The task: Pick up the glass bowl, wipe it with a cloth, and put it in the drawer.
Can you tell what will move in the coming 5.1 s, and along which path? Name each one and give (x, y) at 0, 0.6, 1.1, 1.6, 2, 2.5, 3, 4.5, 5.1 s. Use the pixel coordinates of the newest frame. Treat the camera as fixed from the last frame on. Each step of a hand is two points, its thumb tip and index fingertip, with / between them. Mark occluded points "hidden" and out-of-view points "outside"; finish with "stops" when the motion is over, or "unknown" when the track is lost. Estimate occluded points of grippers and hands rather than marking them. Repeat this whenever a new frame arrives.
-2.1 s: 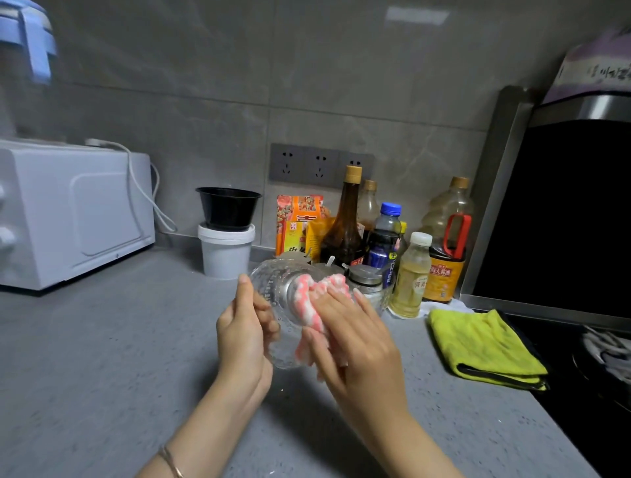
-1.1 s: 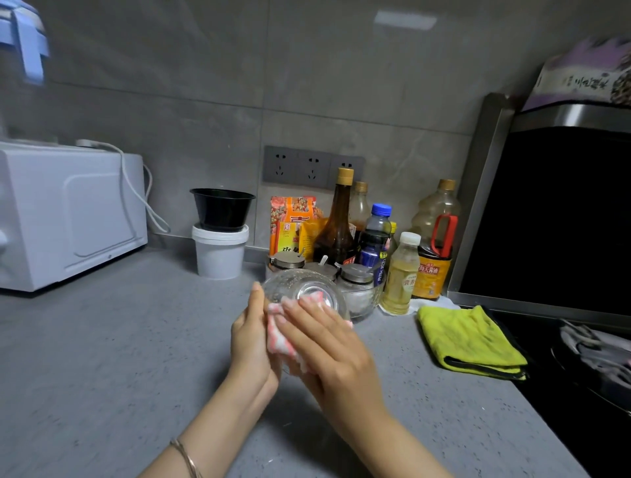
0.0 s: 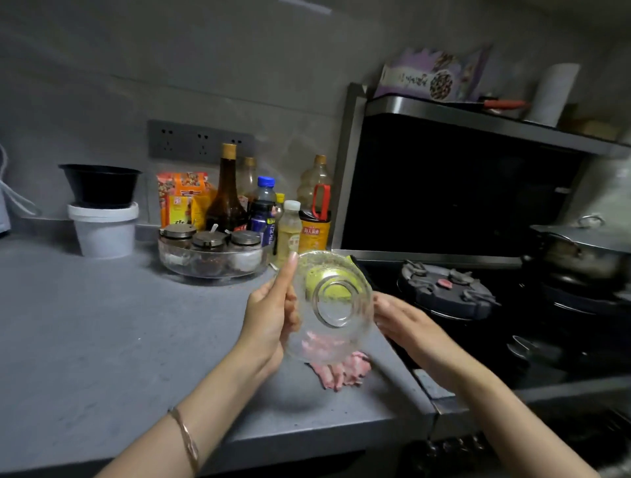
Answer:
clear glass bowl: (327, 306) outside outside outside outside outside outside hidden hidden
steel dish rack drawer: (473, 455) (473, 455) (473, 455) (473, 455) (473, 455) (473, 455) (473, 455) outside outside
left hand: (295, 256)/(288, 288) (591, 372)/(599, 404) outside/(563, 476) outside outside outside outside outside outside/(511, 450)
right hand: (367, 306)/(354, 297) outside outside outside outside outside outside outside outside

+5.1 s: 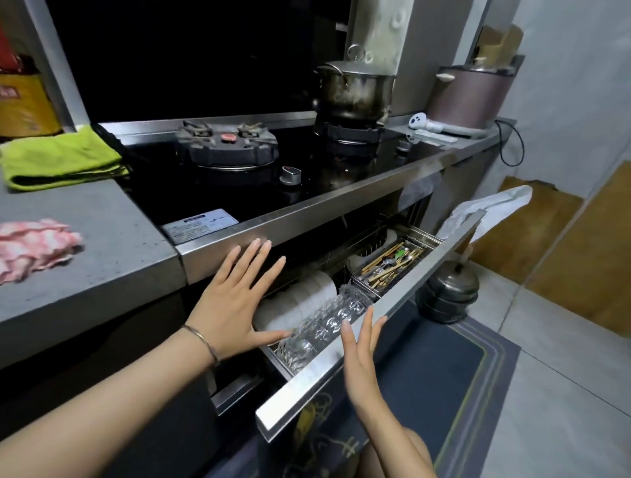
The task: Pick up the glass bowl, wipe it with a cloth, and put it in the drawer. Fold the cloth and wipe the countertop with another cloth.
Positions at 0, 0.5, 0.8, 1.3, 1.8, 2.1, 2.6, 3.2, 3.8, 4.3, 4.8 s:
pink and white striped cloth: (35, 247) (35, 247) (35, 247) (35, 247) (51, 248) (13, 242) outside outside outside outside outside
steel dish rack drawer: (357, 301) (346, 281) (338, 263) (327, 254) stops
left hand: (294, 329)/(276, 262) (283, 322)/(270, 260) (280, 325)/(270, 258) (277, 310)/(272, 259) (41, 237)/(43, 218) outside outside unknown
right hand: (342, 320)/(372, 297) (309, 283)/(326, 264) (289, 265)/(307, 250) (291, 260)/(307, 241) (105, 215)/(111, 209) outside/(19, 217) outside outside outside outside outside

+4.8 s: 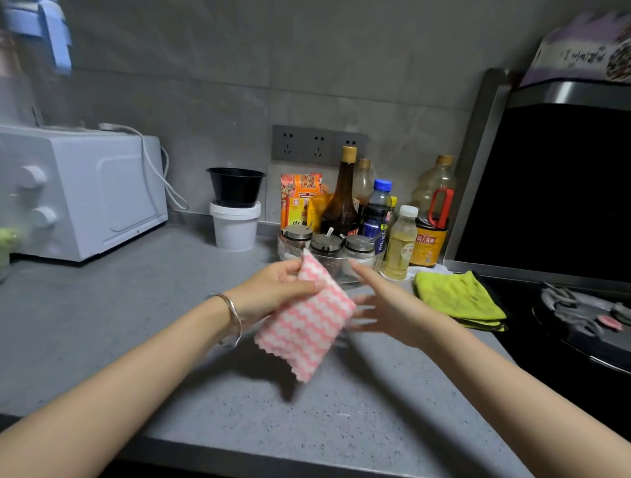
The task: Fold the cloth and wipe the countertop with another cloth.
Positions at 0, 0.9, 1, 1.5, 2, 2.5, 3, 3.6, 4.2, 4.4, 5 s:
pink and white striped cloth: (308, 320) (356, 311) (361, 304) (340, 314) (351, 302) (381, 315) (426, 344) (436, 392) (429, 391) (427, 390) (420, 361)
left hand: (323, 286)/(327, 275) (342, 276)/(344, 277) (348, 272)/(348, 278) (330, 295)/(311, 260) (344, 271)/(360, 255) (342, 307)/(365, 303) (395, 307)/(370, 335) (402, 392)/(388, 371) (385, 373)/(381, 365) (378, 368)/(377, 364) (383, 294)/(385, 303)
right hand: (343, 265)/(346, 280) (381, 286)/(384, 279) (384, 280)/(389, 280) (346, 277)/(353, 277) (355, 286)/(347, 267) (417, 291)/(408, 273) (479, 320)/(471, 307) (474, 398)/(468, 388) (480, 394)/(472, 388) (479, 403)/(468, 392) (473, 329)/(472, 335)

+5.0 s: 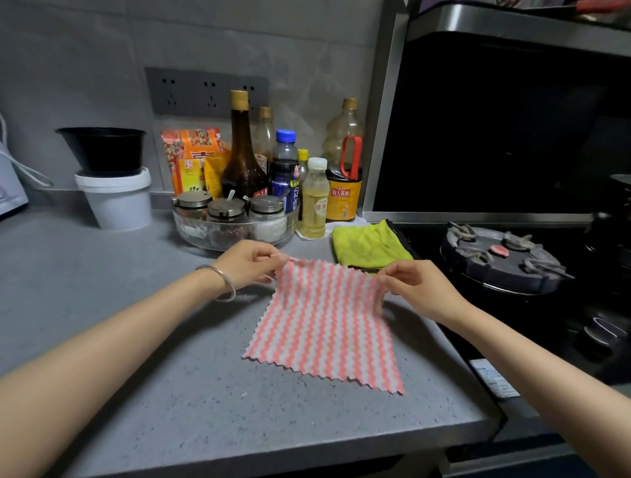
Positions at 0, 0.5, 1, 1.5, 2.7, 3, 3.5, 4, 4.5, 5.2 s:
pink and white striped cloth: (327, 321) (325, 355) (324, 347) (307, 309) (138, 283) (119, 268) (118, 259) stops
yellow-green cloth with black trim: (371, 245) (371, 245) (371, 245) (371, 245) (371, 245) (371, 245) (371, 245) (371, 245) (375, 262) (227, 374)
left hand: (287, 259)/(290, 268) (272, 323)/(269, 341) (277, 293)/(267, 311) (301, 244)/(309, 273) (111, 285)/(116, 249) (86, 273)/(90, 258) (74, 266)/(97, 262) (238, 257)/(248, 251) (273, 263)/(278, 259) (131, 341)/(163, 324)
right hand: (378, 280)/(376, 286) (380, 364)/(381, 371) (378, 319)/(388, 323) (309, 260)/(298, 275) (152, 293)/(149, 266) (134, 266)/(133, 259) (152, 260)/(130, 259) (308, 227)/(317, 212) (344, 256)/(355, 240) (162, 393)/(165, 343)

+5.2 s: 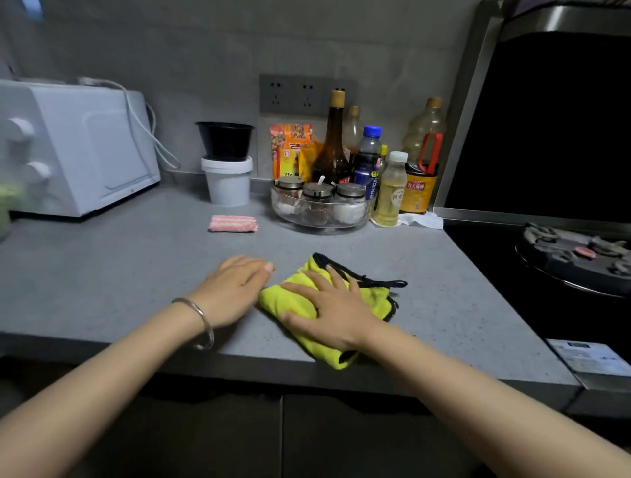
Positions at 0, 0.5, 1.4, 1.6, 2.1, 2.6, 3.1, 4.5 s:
yellow-green cloth with black trim: (328, 309) (455, 277) (347, 255) (262, 265) (273, 281) (164, 248) (91, 254) (506, 333)
left hand: (270, 268)/(278, 267) (257, 255)/(257, 254) (222, 216)/(226, 229) (212, 230)/(212, 247) (134, 263)/(128, 283) (53, 229)/(61, 242) (21, 215)/(32, 216) (333, 256)/(326, 267)
right hand: (281, 314)/(279, 282) (415, 262)/(435, 251) (314, 234)/(333, 231) (221, 262)/(239, 255) (223, 296)/(234, 278) (117, 246)/(133, 245) (28, 270)/(33, 252) (452, 306)/(462, 306)

